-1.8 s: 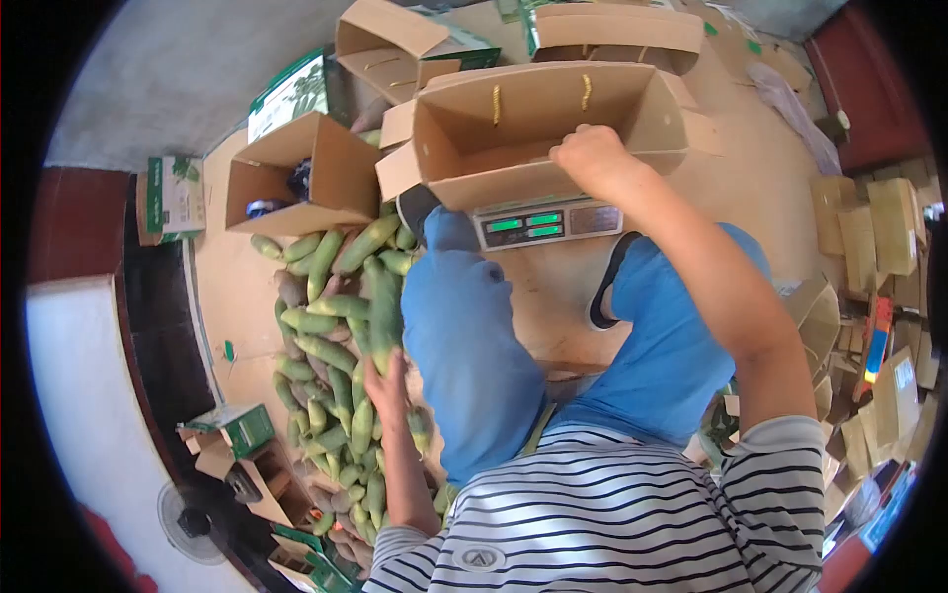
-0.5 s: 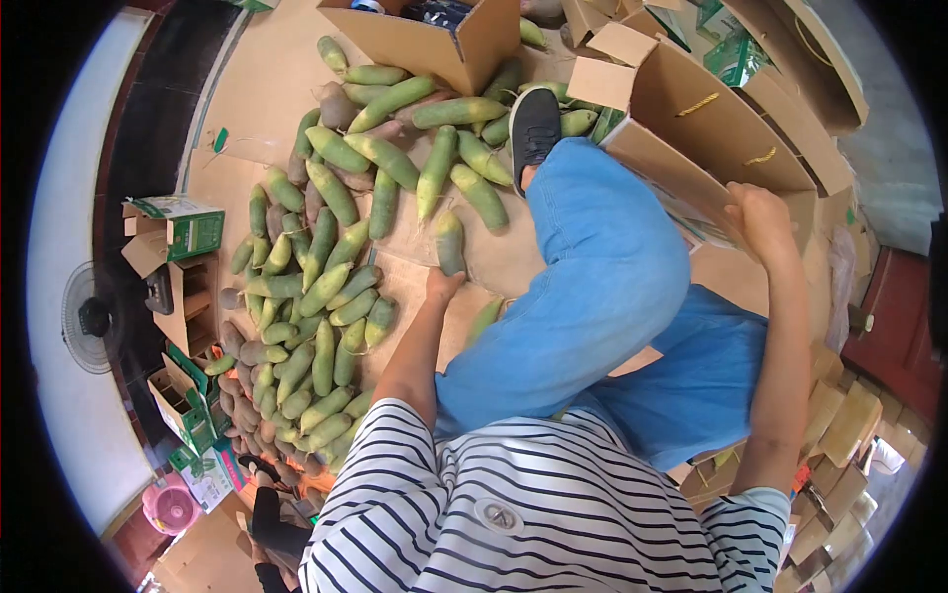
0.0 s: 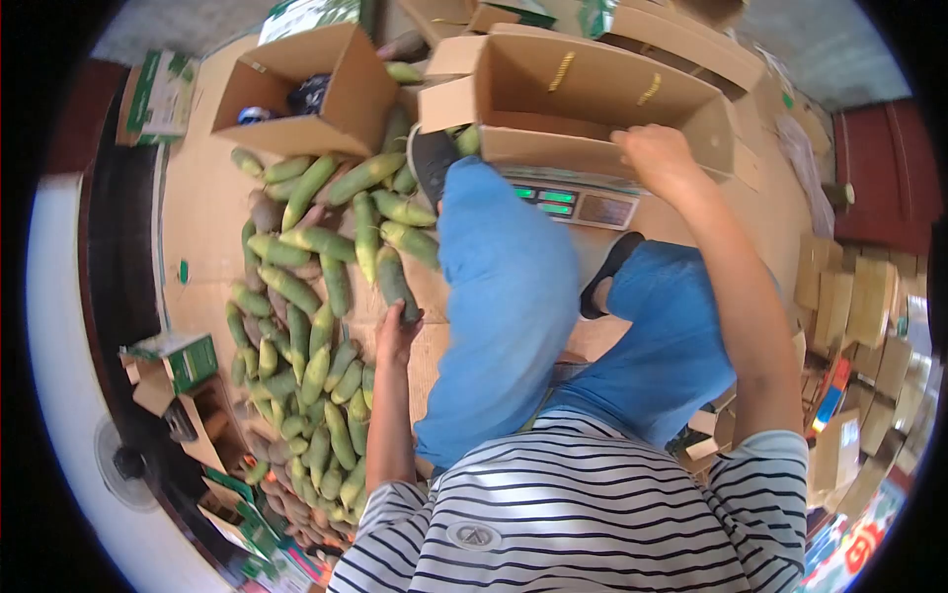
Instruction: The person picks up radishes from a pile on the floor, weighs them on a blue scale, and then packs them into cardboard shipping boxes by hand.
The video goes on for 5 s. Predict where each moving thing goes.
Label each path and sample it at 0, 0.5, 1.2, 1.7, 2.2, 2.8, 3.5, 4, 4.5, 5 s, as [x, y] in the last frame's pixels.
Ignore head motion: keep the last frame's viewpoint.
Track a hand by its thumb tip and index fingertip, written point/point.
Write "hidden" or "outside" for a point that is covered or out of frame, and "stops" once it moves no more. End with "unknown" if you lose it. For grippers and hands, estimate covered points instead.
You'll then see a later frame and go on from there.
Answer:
cardboard box with open flaps and yellow rope handles: [592, 107] [609, 116] [572, 106] [570, 102] [598, 110] [611, 114] [572, 111] [565, 112] [566, 107] [590, 105]
dark green radish with yellowish tip: [396, 285] [555, 76] [573, 124] [573, 124] [573, 124] [573, 124] hidden hidden hidden hidden
long pale green radish with thin root: [366, 234] [366, 234] [366, 234] [368, 247] [360, 276] [608, 90] hidden hidden hidden [584, 135]
light green radish: [315, 374] [315, 374] [315, 374] [315, 374] [315, 374] [315, 374] [315, 374] [315, 374] [339, 385] [333, 182]
left hand: [398, 302]/[406, 302] [532, 125]/[503, 90] [386, 306]/[370, 303] [384, 290]/[385, 299] [343, 271]/[349, 291] [494, 107]/[480, 88] [387, 358]/[373, 354] [322, 367]/[315, 358] [363, 379]/[351, 368] [313, 231]/[274, 199]
right hand: [628, 158]/[628, 148] [634, 156]/[627, 155] [624, 157]/[627, 147] [623, 156]/[625, 144] [633, 155]/[627, 153] [634, 162]/[624, 161] [621, 157]/[623, 144] [621, 155]/[615, 132] [622, 158]/[618, 138] [623, 162]/[627, 148]

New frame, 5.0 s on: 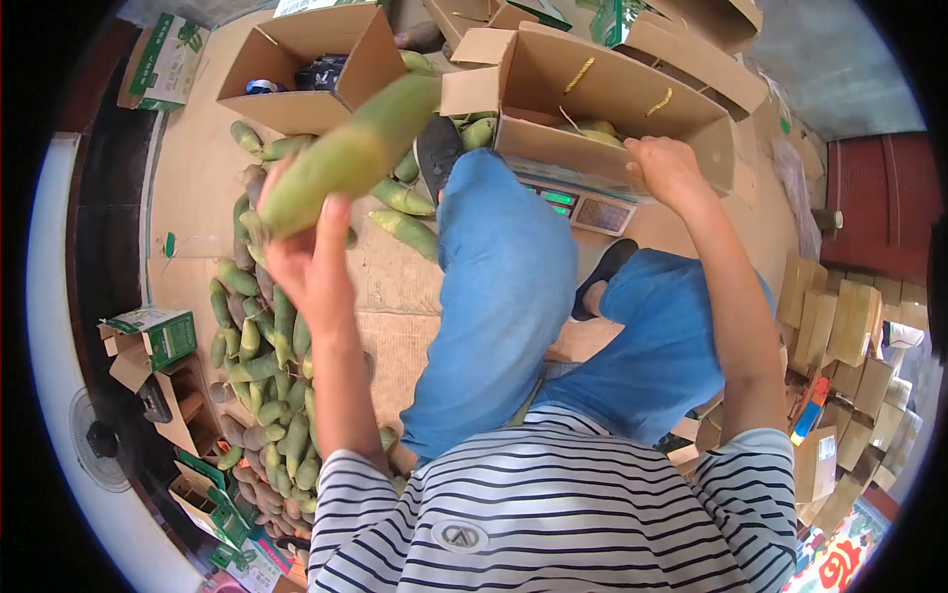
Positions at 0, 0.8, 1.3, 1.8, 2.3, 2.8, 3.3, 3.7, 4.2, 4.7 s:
cardboard box with open flaps and yellow rope handles: [607, 110] [578, 106] [577, 108] [576, 105] [588, 105] [607, 109] [577, 108] stops
light green radish: [353, 153] [587, 117] stops
green radish: [326, 264] [326, 264] [328, 261] [344, 242] [402, 285] [544, 85] hidden hidden hidden hidden
long green radish with pale end: [312, 223] [312, 223] [312, 223] [312, 223] [312, 223] [312, 223] [312, 223] [312, 223] [327, 222] [348, 238]
left hand: [339, 193]/[298, 157] [344, 309]/[331, 307] [337, 283]/[320, 285] [364, 254]/[361, 266] [397, 302]/[406, 305] [483, 134]/[470, 90] [359, 251]/[347, 246] [298, 226]/[278, 213] [328, 236]/[310, 218] [313, 249]/[308, 242]
right hand: [633, 167]/[637, 155] [626, 164]/[625, 143] [628, 162]/[625, 140] [628, 161]/[624, 140] [629, 167]/[628, 147] [631, 167]/[630, 148] [625, 165]/[623, 146] stops

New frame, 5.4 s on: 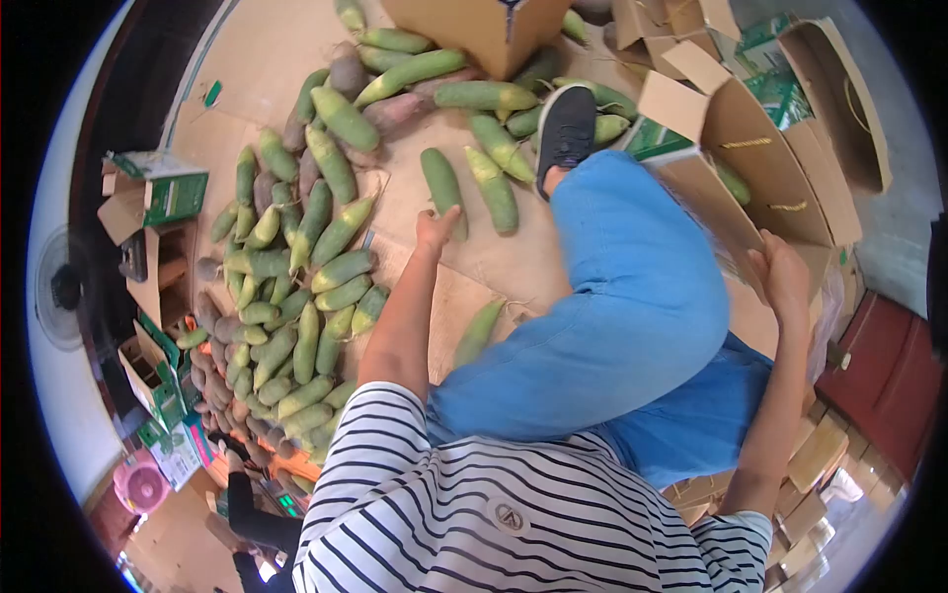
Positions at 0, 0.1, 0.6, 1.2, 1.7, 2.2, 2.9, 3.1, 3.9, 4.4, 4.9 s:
cardboard box with open flaps and yellow rope handles: [744, 178] [741, 180] [751, 183] [750, 190] [750, 187] [757, 189] [756, 191] [753, 192] [751, 203] stops
long green radish with pale end: [443, 187] [448, 184] [461, 204] [748, 203] [748, 203] [748, 203] [748, 203] hidden hidden hidden hidden
tapered green radish: [478, 332] [478, 332] [478, 332] [476, 335] [474, 338] [466, 278] [855, 299] [855, 299] [816, 299] [781, 250] hidden
left hand: [456, 209]/[429, 214] [468, 204]/[445, 207] [467, 219]/[466, 221] [719, 199]/[716, 143] [481, 346]/[459, 323] [477, 292]/[458, 269] [570, 256]/[558, 238] [504, 312]/[496, 306] [634, 374]/[621, 299] [688, 311]/[697, 265] [693, 314]/[689, 272]
right hand: [756, 255]/[763, 231] [754, 255]/[763, 234] [755, 259]/[766, 249] [757, 254]/[763, 230] [756, 252]/[765, 229] [758, 257]/[766, 242] [755, 255]/[764, 249] [755, 257]/[764, 253] [805, 267]/[808, 257] [801, 251]/[800, 245] [816, 197]/[810, 189]

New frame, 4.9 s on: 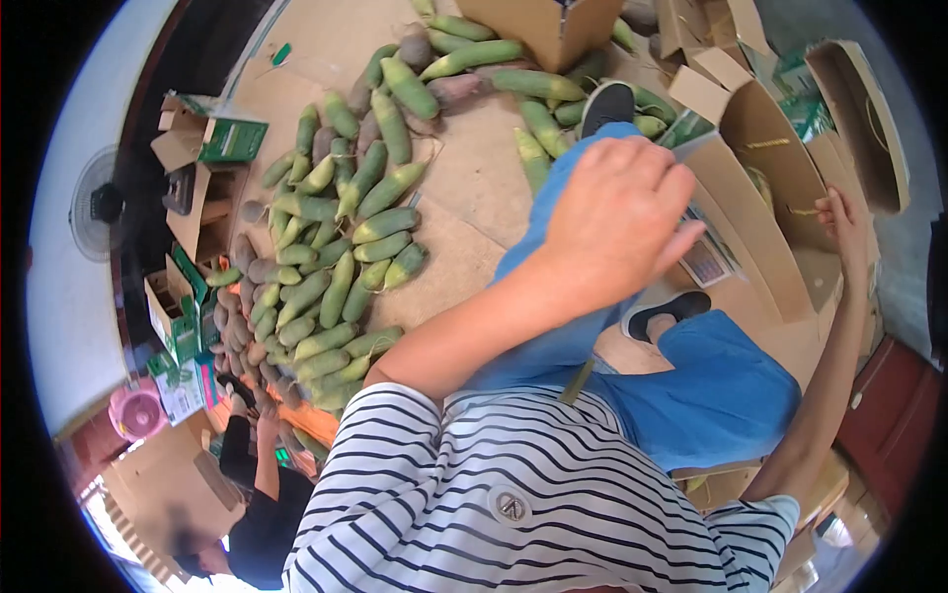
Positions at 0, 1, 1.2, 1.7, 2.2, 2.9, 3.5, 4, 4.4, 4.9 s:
short thick green radish: [404, 265] [438, 274] [442, 271] [594, 6] [742, 153] stops
left hand: [691, 226]/[683, 183] [433, 295]/[415, 277] [448, 290]/[432, 278] [767, 145]/[766, 45] [797, 232]/[817, 192] [756, 220]/[768, 191] [750, 136]/[743, 99] [793, 239]/[796, 219] [786, 242]/[800, 211] [783, 218]/[798, 183]
right hand: [827, 195]/[823, 190] [573, 221]/[566, 195] [592, 232]/[588, 205] [608, 269]/[621, 249] [820, 391]/[829, 383] [799, 398]/[800, 402] [798, 397]/[800, 401] [796, 379]/[801, 370] [795, 360]/[803, 347] [804, 362]/[809, 353]

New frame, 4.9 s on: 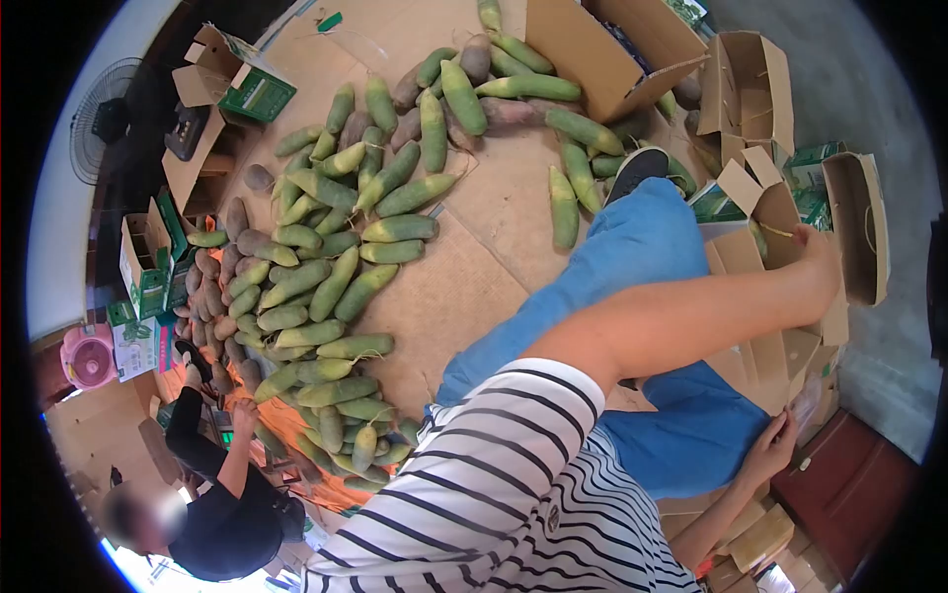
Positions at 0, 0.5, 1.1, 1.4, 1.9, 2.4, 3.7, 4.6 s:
cardboard box with open flaps and yellow rope handles: [778, 267] [781, 274] [781, 274] [781, 275] [811, 308] [794, 309] [796, 349] [713, 509]
left hand: [790, 304]/[806, 278] [792, 306]/[808, 281] [791, 308]/[805, 283] [791, 306]/[805, 283] [809, 260]/[808, 247] [779, 204]/[776, 179] [780, 221]/[771, 212] [744, 505]/[739, 500]
right hand: [783, 417]/[787, 410] [780, 398]/[783, 390] [780, 402]/[784, 395] [781, 402]/[784, 395] [780, 408]/[785, 401] [787, 430]/[794, 428] [780, 388]/[776, 390] [703, 498]/[705, 497]

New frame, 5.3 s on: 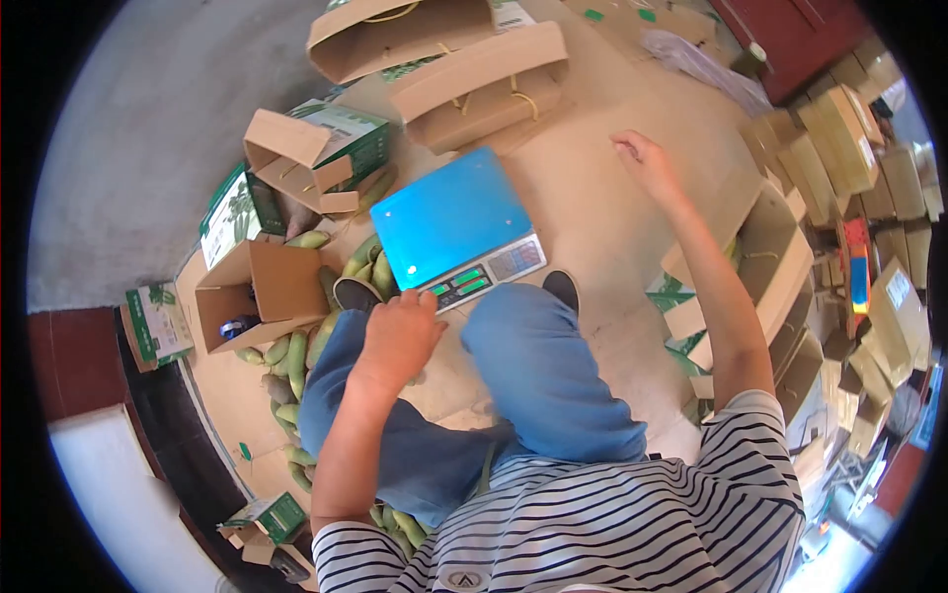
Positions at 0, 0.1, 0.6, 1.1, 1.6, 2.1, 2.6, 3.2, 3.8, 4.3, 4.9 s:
cardboard box with yellow rope handles, flaps tucked in: [400, 36] [400, 36] [400, 36] [400, 21] [327, 33] [399, 108] [362, 241] [439, 194] stops
left hand: [438, 328]/[423, 307] [438, 331]/[422, 310] [425, 356]/[408, 334] [410, 362]/[395, 329] [411, 361]/[393, 335] [407, 358]/[390, 344] [409, 339]/[406, 322] [421, 341]/[409, 326] [419, 337]/[415, 320] [413, 325]/[412, 310] [426, 322]/[423, 306]
right hand: [618, 146]/[613, 138] [575, 125]/[568, 122] [488, 33]/[491, 16] [478, 19]/[490, 1] outside outside [543, 68]/[523, 32] [525, 118]/[520, 101] [220, 258]/[206, 179] outside/[168, 585] unknown

